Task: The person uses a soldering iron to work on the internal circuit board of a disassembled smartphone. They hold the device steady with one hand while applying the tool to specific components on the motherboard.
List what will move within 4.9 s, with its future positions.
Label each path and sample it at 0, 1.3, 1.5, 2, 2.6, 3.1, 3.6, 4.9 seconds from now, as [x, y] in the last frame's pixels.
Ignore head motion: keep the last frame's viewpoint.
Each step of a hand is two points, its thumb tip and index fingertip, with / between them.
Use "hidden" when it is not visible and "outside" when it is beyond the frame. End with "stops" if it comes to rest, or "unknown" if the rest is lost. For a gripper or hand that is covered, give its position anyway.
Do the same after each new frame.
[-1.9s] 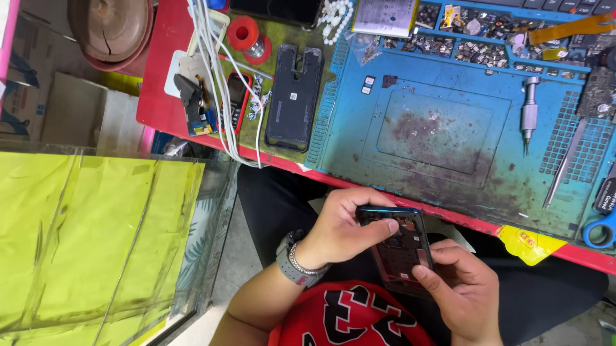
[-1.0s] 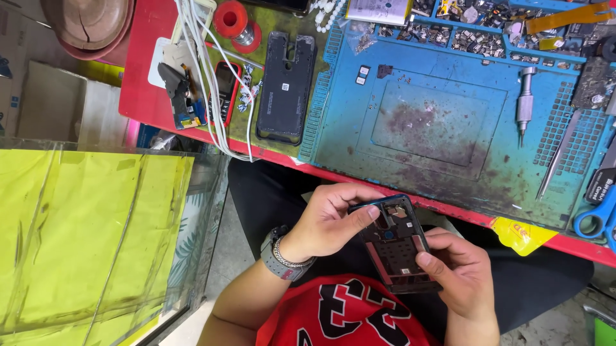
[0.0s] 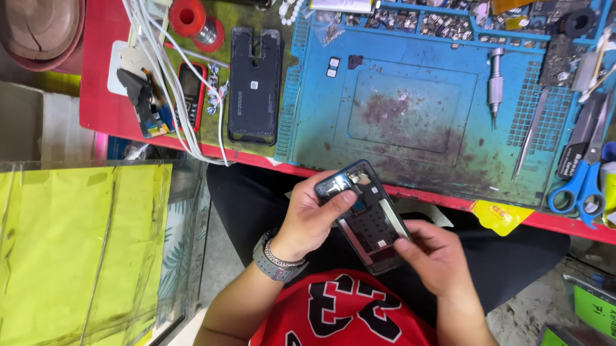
opened black smartphone: [366, 217] [418, 131] [422, 131] [423, 130] [423, 132] [423, 132] [425, 131] [431, 131]
silver precision screwdriver: [495, 86] [495, 86] [495, 86] [495, 86] [532, 99] [536, 120] [512, 146] [453, 137]
left hand: [353, 194]/[360, 178] [386, 135]/[367, 108] [392, 140]/[372, 109] [378, 143]/[368, 119] [347, 111]/[346, 106] [352, 105]/[344, 106] [427, 149]/[430, 143] [432, 147]/[431, 149]
right hand: [397, 242]/[394, 228] [468, 151]/[490, 136] [516, 146]/[534, 137] [511, 132]/[530, 125] [514, 106]/[532, 88] [509, 124]/[553, 102] [487, 148]/[571, 134] outside

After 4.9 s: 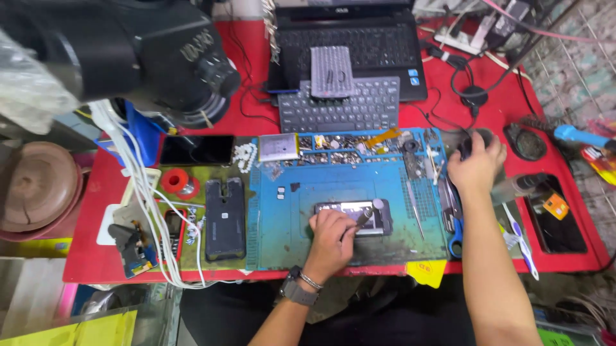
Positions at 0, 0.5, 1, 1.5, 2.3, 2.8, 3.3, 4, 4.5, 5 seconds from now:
opened black smartphone: [354, 217] [352, 218] [352, 218] [353, 218] [349, 216] [348, 212] [345, 218] [341, 219] [352, 217] [353, 219]
silver precision screwdriver: [364, 217] [363, 218] [361, 217] [362, 218] [369, 215] [377, 224] hidden hidden [368, 222] [365, 219]
clear spray bottle with black cap: [516, 187] [516, 187] [516, 187] [516, 187] [502, 165] [257, 117] [197, 160] [192, 165] stops
black wired computer mouse: [474, 147] [467, 149] [465, 150] [466, 152] [466, 152] [466, 152] [466, 152] [466, 152] [470, 146] [463, 154]
right hand: [457, 152]/[476, 134] [455, 154]/[467, 135] [453, 154]/[462, 135] [452, 151]/[474, 120] [504, 158]/[499, 176] [256, 119]/[252, 99] [197, 165]/[186, 143] [216, 182]/[213, 147] [458, 146]/[473, 124] [452, 163]/[462, 138]

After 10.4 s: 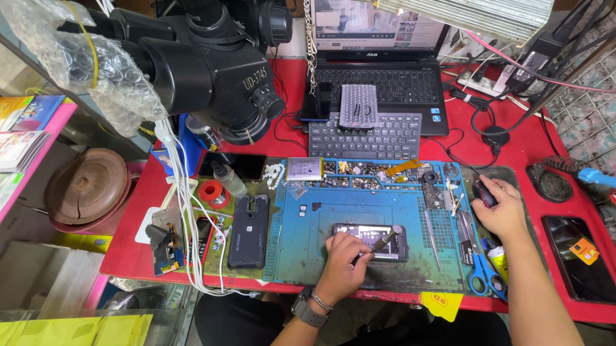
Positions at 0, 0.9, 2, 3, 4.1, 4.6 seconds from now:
silver precision screwdriver: [380, 244] [379, 243] [378, 240] [372, 242] [406, 226] [418, 215]
left hand: [368, 255]/[370, 258] [367, 255]/[369, 259] [366, 253]/[367, 256] [372, 249]/[369, 250] [380, 254]/[368, 233] [383, 253]/[371, 227]
right hand: [479, 202]/[481, 177] [480, 198]/[487, 176] [480, 196]/[493, 175] [380, 253]/[373, 234] [402, 235]/[428, 207] [416, 223]/[438, 201]

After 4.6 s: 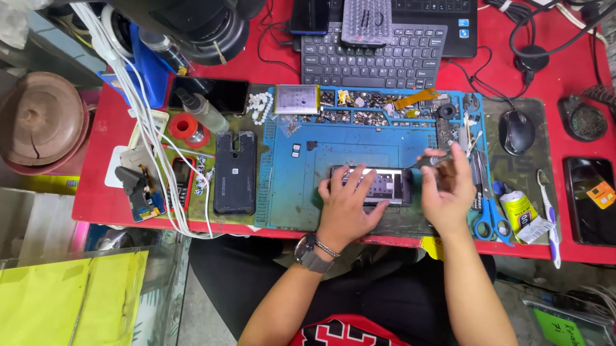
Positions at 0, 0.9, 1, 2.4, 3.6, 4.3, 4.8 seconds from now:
silver precision screwdriver: [430, 161] [431, 161] [430, 161] [414, 160] [424, 160] stops
left hand: [384, 202]/[374, 174] [386, 205]/[372, 180] [386, 204]/[373, 180] [307, 161]/[302, 161] [367, 192]/[373, 185] stops
right hand: [426, 169]/[457, 145] [426, 168]/[449, 144] [424, 169]/[445, 145] [410, 167]/[410, 148] [420, 165]/[425, 145] [418, 165]/[425, 144] [415, 164]/[421, 147]

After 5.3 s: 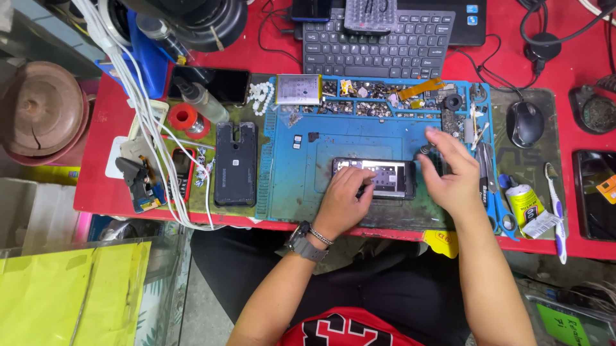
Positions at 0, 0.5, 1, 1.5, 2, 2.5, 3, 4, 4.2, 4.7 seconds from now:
silver precision screwdriver: [424, 151] [425, 150] [396, 176] [385, 183] [385, 183] [435, 161] [435, 164] [420, 170] [421, 169] [423, 164]
left hand: [372, 185]/[377, 176] [369, 183]/[377, 175] [372, 185]/[376, 175] [374, 187]/[378, 175] [373, 187]/[378, 176] [379, 192]/[381, 178] [378, 193]/[381, 178] [309, 168]/[308, 165] [313, 169]/[308, 168] [352, 191]/[349, 184]
right hand: [420, 152]/[426, 134] [419, 152]/[428, 134] [401, 184]/[420, 161] [385, 189]/[395, 172] [386, 187]/[394, 172] [431, 168]/[453, 148] [432, 170]/[451, 150] [417, 172]/[419, 159] [416, 171]/[416, 155] [418, 167]/[423, 150]

